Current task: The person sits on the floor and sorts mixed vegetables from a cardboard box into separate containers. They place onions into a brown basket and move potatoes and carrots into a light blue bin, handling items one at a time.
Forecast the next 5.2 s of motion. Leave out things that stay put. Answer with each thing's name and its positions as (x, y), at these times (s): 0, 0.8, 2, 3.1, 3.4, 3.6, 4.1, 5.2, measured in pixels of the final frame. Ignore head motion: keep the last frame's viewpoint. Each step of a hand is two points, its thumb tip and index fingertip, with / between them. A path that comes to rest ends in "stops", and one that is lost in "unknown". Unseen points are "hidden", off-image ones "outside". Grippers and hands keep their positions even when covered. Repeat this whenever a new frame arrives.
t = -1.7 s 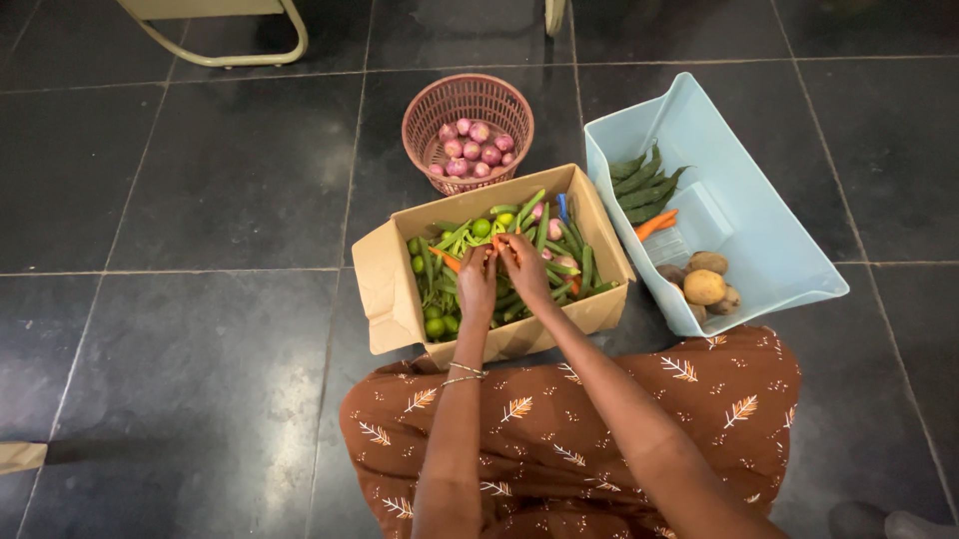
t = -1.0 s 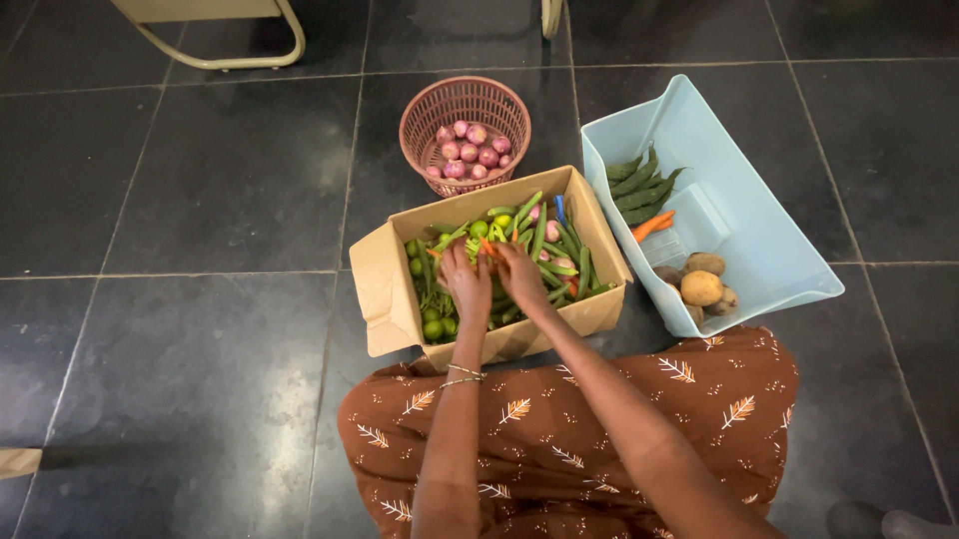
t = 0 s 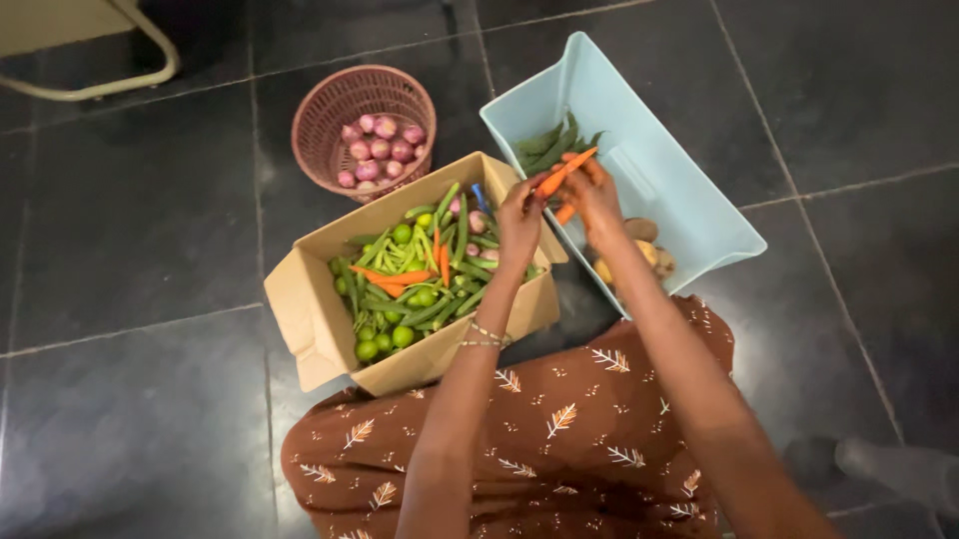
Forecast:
orange carrot: (563, 174) (579, 202) (578, 194) stops
left hand: (542, 189)/(544, 176) (592, 189)/(596, 202) (465, 202)/(476, 188) (409, 281)/(403, 262) (405, 273)/(399, 263) (403, 269)/(396, 262) (401, 266)/(393, 265) (391, 279)/(391, 262)
right hand: (571, 169)/(567, 157) (587, 196)/(580, 203) (465, 194)/(461, 179) (422, 273)/(405, 262) (419, 266)/(408, 253) (418, 264)/(407, 252) (413, 256)/(414, 243) (431, 256)/(417, 242)

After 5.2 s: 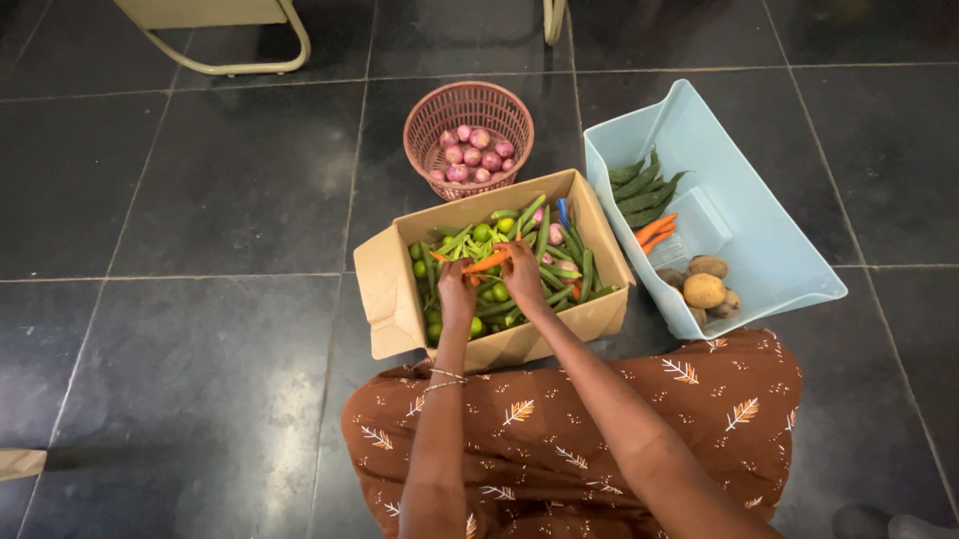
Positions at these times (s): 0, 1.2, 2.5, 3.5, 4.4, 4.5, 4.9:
left hand: (465, 276)/(469, 260) (471, 268)/(466, 249) (474, 261)/(466, 261) (464, 258)/(460, 267) stops
right hand: (506, 263)/(497, 246) (490, 271)/(484, 256) (486, 276)/(483, 259) stops

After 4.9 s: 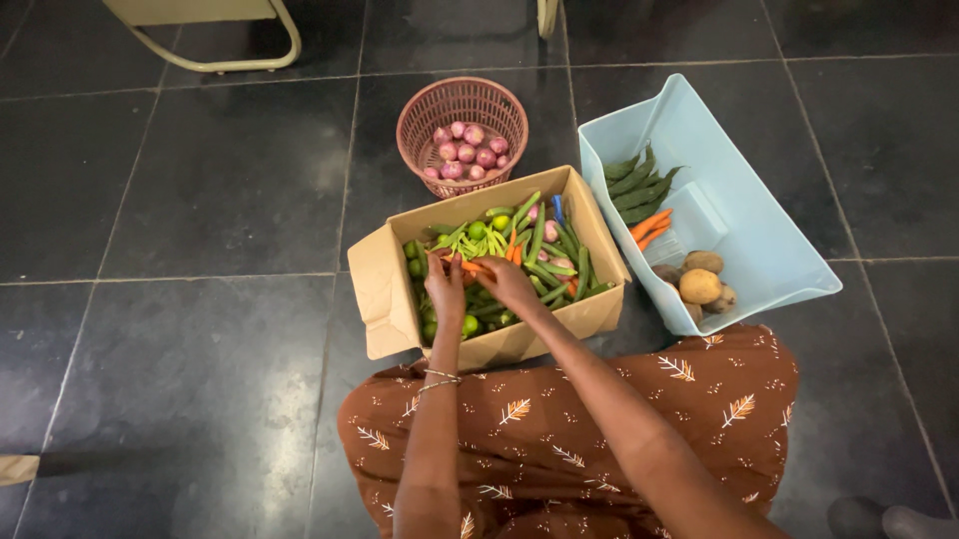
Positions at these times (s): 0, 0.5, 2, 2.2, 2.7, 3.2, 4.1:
orange carrot: (472, 266) (472, 265) (540, 228) (576, 214) (652, 209) (656, 229) (648, 222)
left hand: (458, 256)/(450, 253) (464, 257)/(457, 254) (523, 245)/(521, 231) (556, 230)/(555, 218) (639, 196)/(651, 208) (642, 209)/(659, 221) (626, 204)/(653, 223)
right hand: (476, 274)/(474, 262) (477, 272)/(477, 262) (549, 224)/(548, 215) (587, 208)/(585, 202) (662, 201)/(656, 198) (654, 229)/(651, 223) (652, 244)/(642, 234)

